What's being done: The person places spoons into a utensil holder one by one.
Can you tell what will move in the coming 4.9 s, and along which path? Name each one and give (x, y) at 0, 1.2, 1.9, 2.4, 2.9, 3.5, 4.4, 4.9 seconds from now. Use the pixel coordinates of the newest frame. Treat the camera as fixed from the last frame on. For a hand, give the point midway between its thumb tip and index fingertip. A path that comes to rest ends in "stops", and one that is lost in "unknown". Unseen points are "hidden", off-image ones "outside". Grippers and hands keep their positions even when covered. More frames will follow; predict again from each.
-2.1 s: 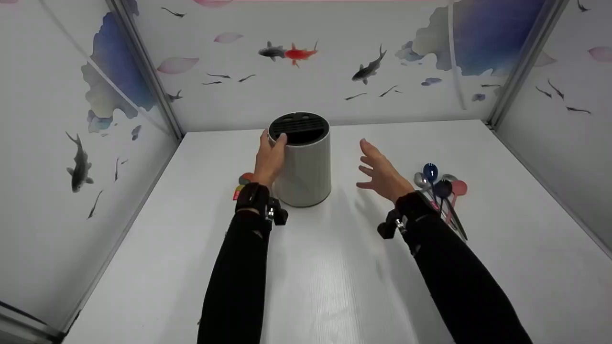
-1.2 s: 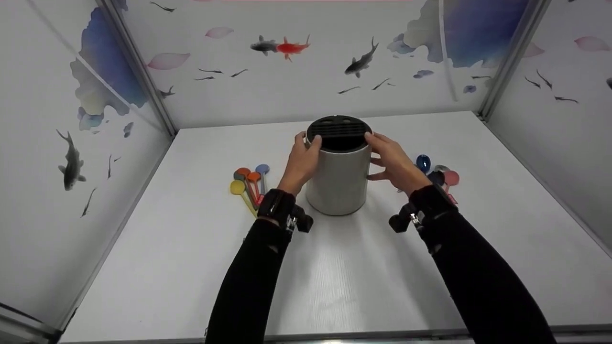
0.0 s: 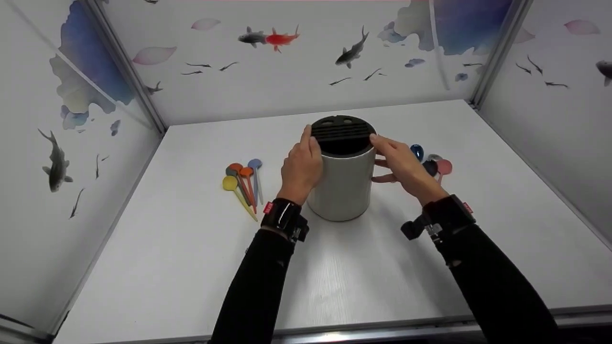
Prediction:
matte dark navy spoon: (433, 173) (438, 188) (450, 168) (414, 127) (369, 101) hidden hidden hidden
left hand: (316, 134) (317, 148) stops
right hand: (375, 138) (439, 191) (438, 167) (415, 122) (372, 103) (355, 98) (398, 103) (424, 157)

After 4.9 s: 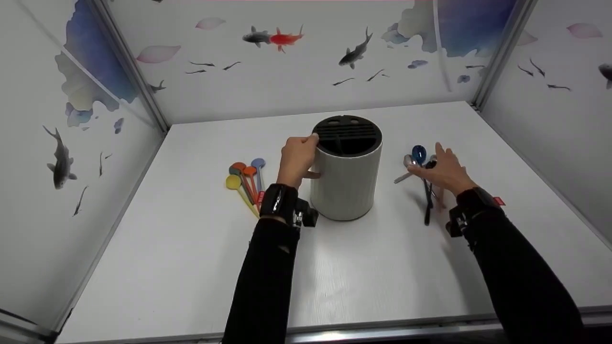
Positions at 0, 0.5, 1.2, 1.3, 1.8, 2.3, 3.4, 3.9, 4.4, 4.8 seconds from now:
glossy black spoon: (429, 193) (430, 192) (433, 189) (433, 190) (421, 173) (419, 152) (390, 111) (374, 123) stops
right hand: (427, 157) (432, 189) (429, 184) (430, 180) (426, 154) (416, 134) (390, 96) (366, 113) (375, 91) (404, 91)

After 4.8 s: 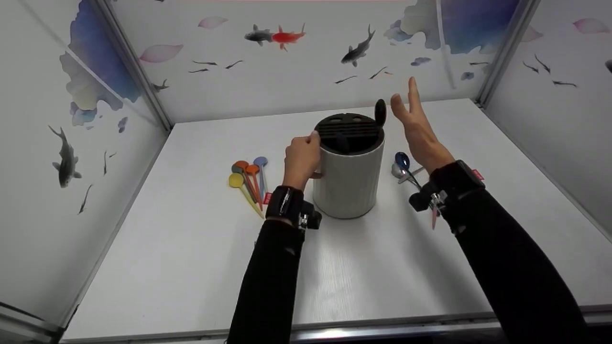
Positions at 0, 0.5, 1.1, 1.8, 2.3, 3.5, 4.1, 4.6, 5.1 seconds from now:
pink plastic spoon: (434, 216) (434, 216) (434, 216) (433, 191) (431, 182) (407, 147) (416, 103) (396, 115) (379, 125)
right hand: (406, 89) (434, 114) (432, 169) (436, 187) (429, 179) (408, 123) (422, 80) (402, 92) (371, 109)

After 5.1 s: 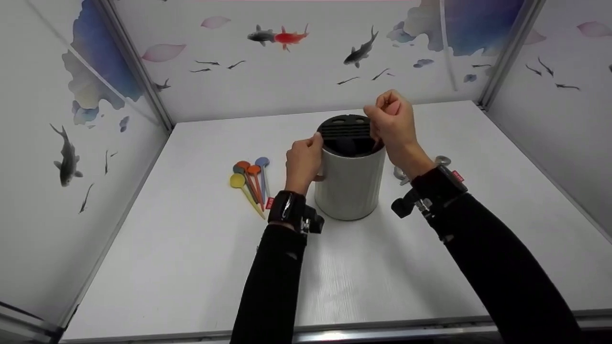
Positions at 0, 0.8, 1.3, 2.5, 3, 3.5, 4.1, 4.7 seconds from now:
pink plastic spoon: (382, 127) (341, 137) stops
shiny blue metal spoon: (418, 185) (418, 185) (418, 185) (418, 184) (420, 184) (422, 183) (422, 180) (422, 160)
right hand: (375, 111) (383, 84) (414, 83) (414, 177) (426, 189) (425, 188) (416, 177) (415, 155)

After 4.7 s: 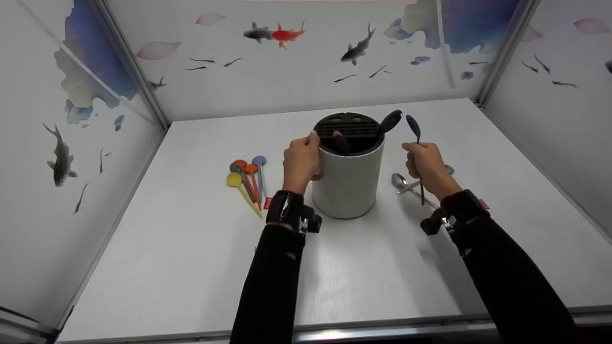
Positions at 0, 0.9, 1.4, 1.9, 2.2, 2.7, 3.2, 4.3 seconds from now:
shiny blue metal spoon: (419, 158) (420, 105) (415, 87) (388, 100) (376, 116) (352, 141) stops
right hand: (412, 154) (420, 105) (415, 86) (387, 99) (373, 108) (360, 93) (373, 78) (417, 116)

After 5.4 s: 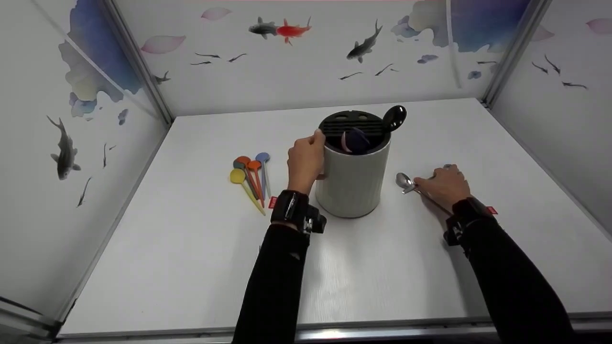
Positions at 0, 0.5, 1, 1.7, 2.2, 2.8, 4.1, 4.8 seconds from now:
small silver spoon: (427, 180) (429, 195) (431, 188) (435, 176) (428, 166) (425, 140) (393, 112) (382, 131)

